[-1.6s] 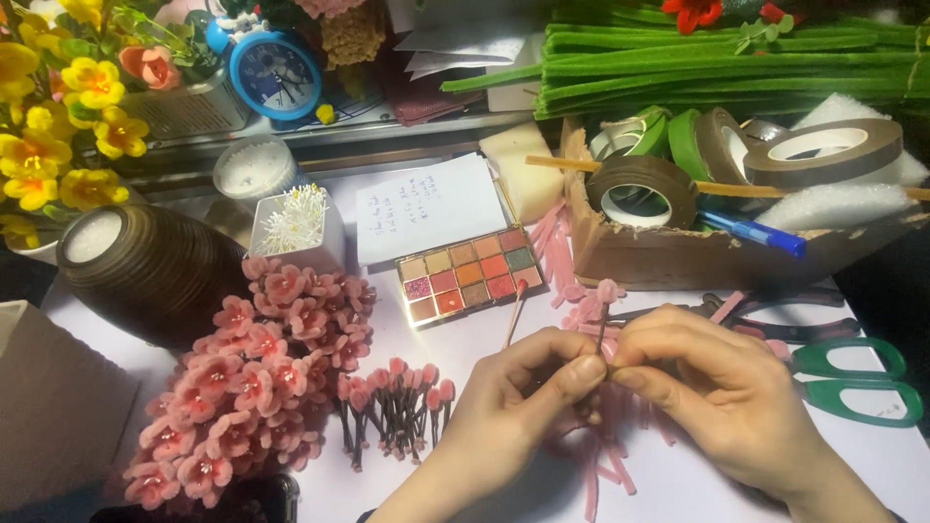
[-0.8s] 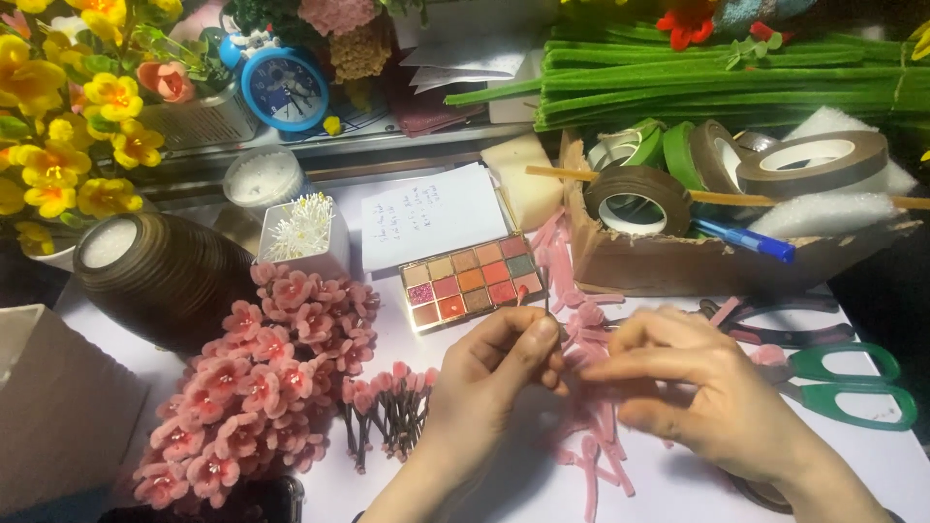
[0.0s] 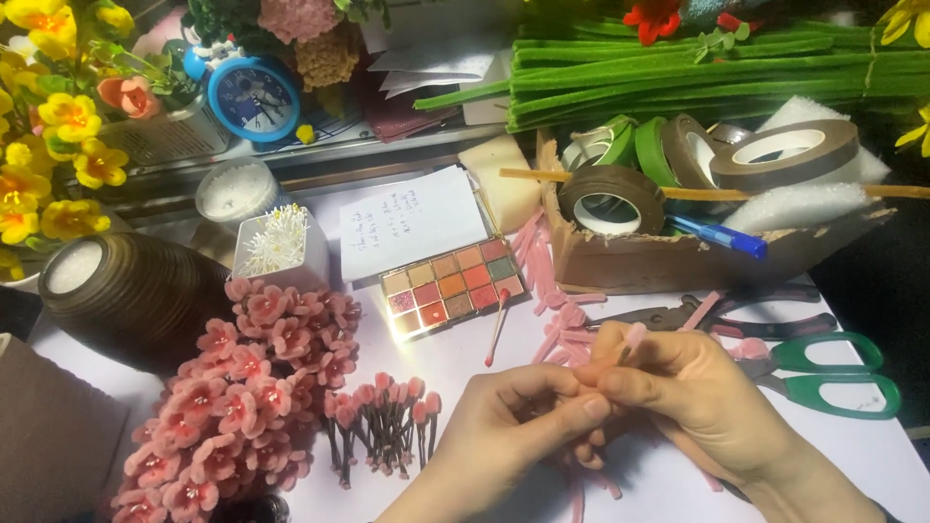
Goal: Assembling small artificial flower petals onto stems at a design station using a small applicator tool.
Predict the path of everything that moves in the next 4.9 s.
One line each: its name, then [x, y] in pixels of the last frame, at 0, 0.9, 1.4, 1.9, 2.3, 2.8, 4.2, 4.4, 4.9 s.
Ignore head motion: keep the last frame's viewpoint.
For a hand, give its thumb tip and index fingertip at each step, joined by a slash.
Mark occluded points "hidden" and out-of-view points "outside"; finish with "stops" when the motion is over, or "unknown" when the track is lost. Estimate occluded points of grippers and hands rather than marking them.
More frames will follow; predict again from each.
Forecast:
pink-tipped cotton swab applicator: [497, 328] hidden hidden [380, 318] [430, 274] [543, 280] [572, 275] [555, 280] [553, 279]
pink bud on brown stem: [634, 338] [485, 303] [344, 276] [340, 272] [369, 270] [525, 324] stops
left hand: [600, 406]/[587, 429] [484, 326]/[489, 309] [349, 285]/[354, 276] [342, 279]/[355, 272] [380, 287]/[374, 267] [538, 341]/[531, 333] [534, 341]/[532, 319] stops
right hand: [605, 380]/[602, 404] [497, 382]/[494, 325] [447, 306]/[438, 296] [405, 320]/[404, 304] [442, 284]/[447, 272] [545, 293]/[550, 275] [566, 290]/[576, 273] [551, 298]/[556, 277] [558, 287]/[560, 273]

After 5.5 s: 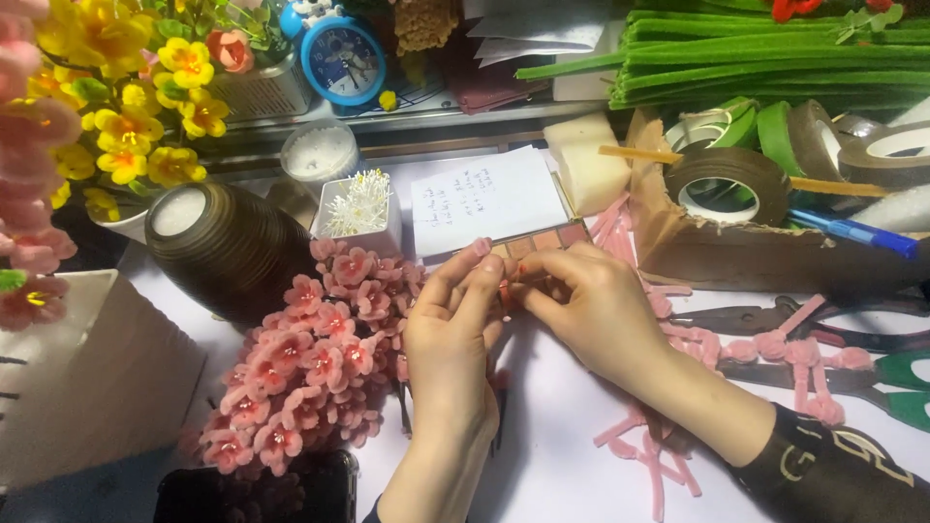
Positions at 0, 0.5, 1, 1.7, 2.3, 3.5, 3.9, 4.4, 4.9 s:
pink-tipped cotton swab applicator: [506, 291] [630, 237] [686, 284] [681, 297] [700, 285] [507, 322] stops
pink bud on brown stem: [481, 248] [540, 265] [614, 306] [624, 314] [629, 319] [500, 376] stops
thin brown floral tape roll: [880, 462] [880, 462] [880, 462] [880, 462] [880, 462] [880, 462] [880, 462] [920, 505] outside
strip of brown floral tape: [716, 429] [716, 429] [716, 429] [716, 429] [716, 429] [716, 429] [716, 429] [754, 448] [737, 445]
left hand: [493, 265]/[484, 247] [549, 282]/[550, 264] [627, 328]/[622, 312] [636, 333]/[638, 319] [639, 336]/[639, 324] [517, 361]/[473, 306] [594, 321]/[566, 275] [720, 459]/[713, 447] [641, 447]/[638, 466]
right hand: [519, 292]/[518, 280] [606, 247]/[612, 242] [672, 290]/[679, 283] [661, 300]/[670, 295] [685, 281]/[691, 283] [522, 347]/[539, 351] [750, 369]/[757, 370] [754, 436]/[746, 434] outside

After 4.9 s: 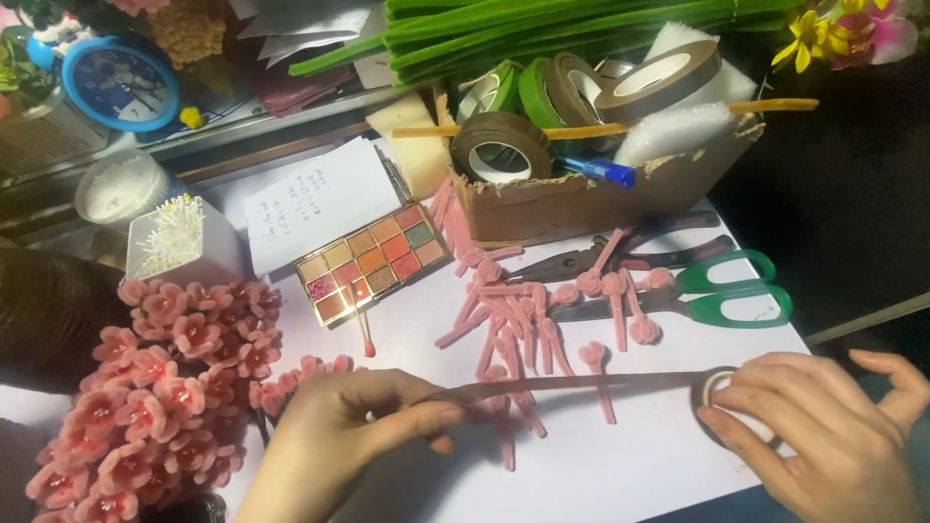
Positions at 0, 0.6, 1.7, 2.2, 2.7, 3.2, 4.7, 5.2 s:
pink pipe-cleaner bud: hidden hidden hidden [482, 310] [484, 289] [481, 290] [489, 322] [473, 286]
thin brown floral tape roll: [738, 408] [748, 388] stops
strip of brown floral tape: [545, 384] hidden [554, 362] [491, 307] [523, 303] [531, 301] [561, 376] [564, 372]
left hand: [457, 410]/[461, 428] [560, 509]/[569, 483] [485, 344]/[477, 341] [460, 307]/[471, 292] [462, 310]/[472, 299] [457, 308]/[468, 308] [485, 343]/[475, 337] [461, 305]/[466, 304]
right hand: [711, 418]/[728, 404] [563, 494]/[512, 432] [560, 382]/[563, 373] [492, 331]/[497, 320] [490, 313]/[489, 307] [493, 320]/[492, 298] [506, 337]/[511, 329] [490, 315]/[498, 310]

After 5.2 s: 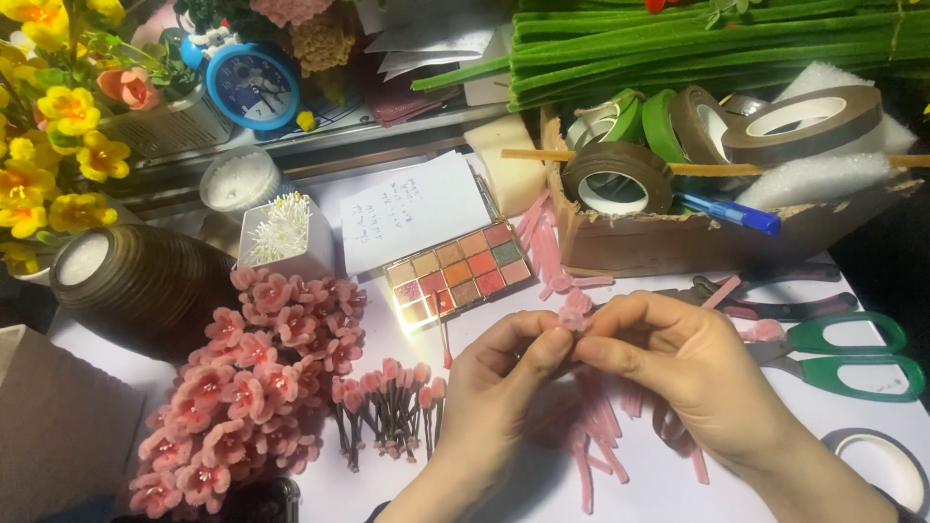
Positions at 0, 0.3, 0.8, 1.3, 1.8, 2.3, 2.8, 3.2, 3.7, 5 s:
pink pipe-cleaner bud: [573, 318] [571, 317] [569, 314] [576, 329] [582, 321] [574, 351] [593, 340] [595, 368] [575, 329] [575, 328]
strip of brown floral tape: [668, 424] [663, 423] [659, 427] [652, 435] [642, 424] [643, 428] [643, 433] [640, 430] [642, 423] [648, 419]
left hand: [563, 337]/[565, 336] [563, 339]/[559, 333] [560, 329]/[562, 339] [568, 343]/[584, 344] [583, 362]/[571, 331] [571, 371]/[572, 358] [582, 354]/[597, 341] [599, 377]/[610, 373] [569, 341]/[571, 347] [573, 350]/[568, 341]
right hand: [585, 349]/[593, 345] [592, 347]/[593, 342] [589, 359]/[571, 322] [589, 346]/[580, 339] [592, 341]/[597, 337] [602, 384]/[597, 371] [603, 356]/[574, 312] [613, 381]/[600, 369] [588, 354]/[594, 341] [594, 352]/[581, 297]

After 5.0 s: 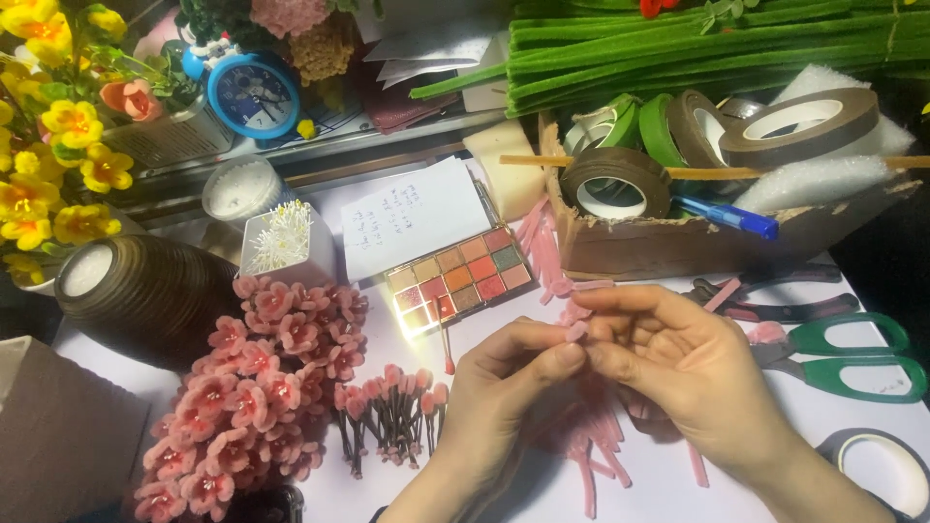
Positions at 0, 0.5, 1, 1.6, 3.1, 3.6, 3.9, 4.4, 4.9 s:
pink pipe-cleaner bud: [575, 331] [589, 332] [614, 322] [568, 324] [565, 331] [579, 327] [593, 323] [593, 332] [594, 332]
strip of brown floral tape: [650, 421] [647, 438] [643, 436] [643, 433] [683, 423] [663, 414] stops
left hand: [574, 354]/[569, 345] [572, 339]/[580, 377] [600, 372]/[601, 373] [570, 348]/[571, 340] [558, 345]/[550, 329] [586, 364]/[578, 358] [578, 356]/[589, 346] [571, 349]/[553, 341] [583, 365]/[574, 348]
right hand: [595, 355]/[582, 300] [600, 354]/[568, 326] [626, 326]/[618, 341] [595, 352]/[586, 338] [597, 343]/[586, 332] [592, 346]/[587, 337] [602, 339]/[605, 337] [603, 352]/[589, 337] [604, 352]/[598, 336]

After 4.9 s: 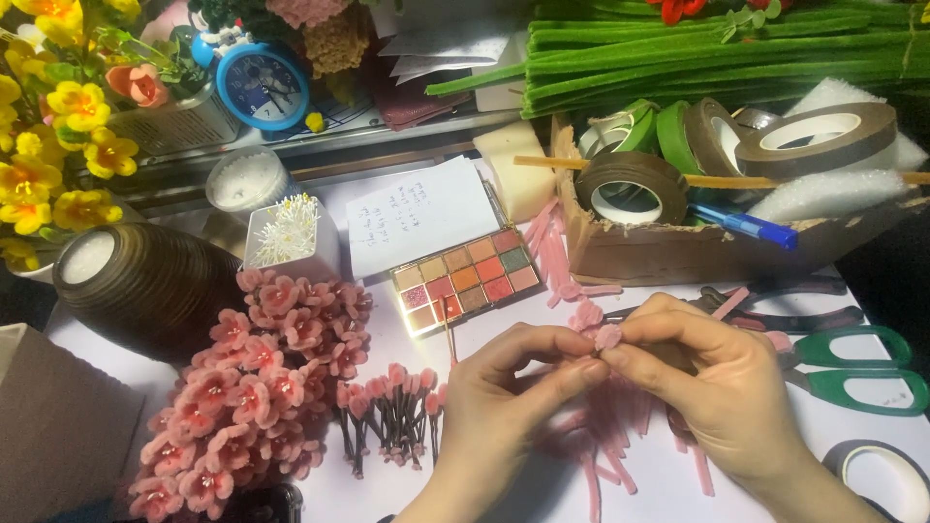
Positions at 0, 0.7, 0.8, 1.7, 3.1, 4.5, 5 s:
pink pipe-cleaner bud: [607, 337] [612, 354] [608, 341] [612, 334] [606, 366] [576, 343] [568, 328]
left hand: [598, 371]/[587, 353] [597, 371]/[594, 369] [592, 360]/[585, 350] [609, 377]/[592, 357] [623, 409]/[591, 391] [595, 369]/[575, 349] [575, 348]/[574, 350]
right hand: [615, 358]/[609, 342] [620, 368]/[608, 359] [615, 354]/[603, 350] [620, 356]/[606, 342] [625, 394]/[626, 385] [594, 370]/[597, 359] [603, 356]/[594, 349]

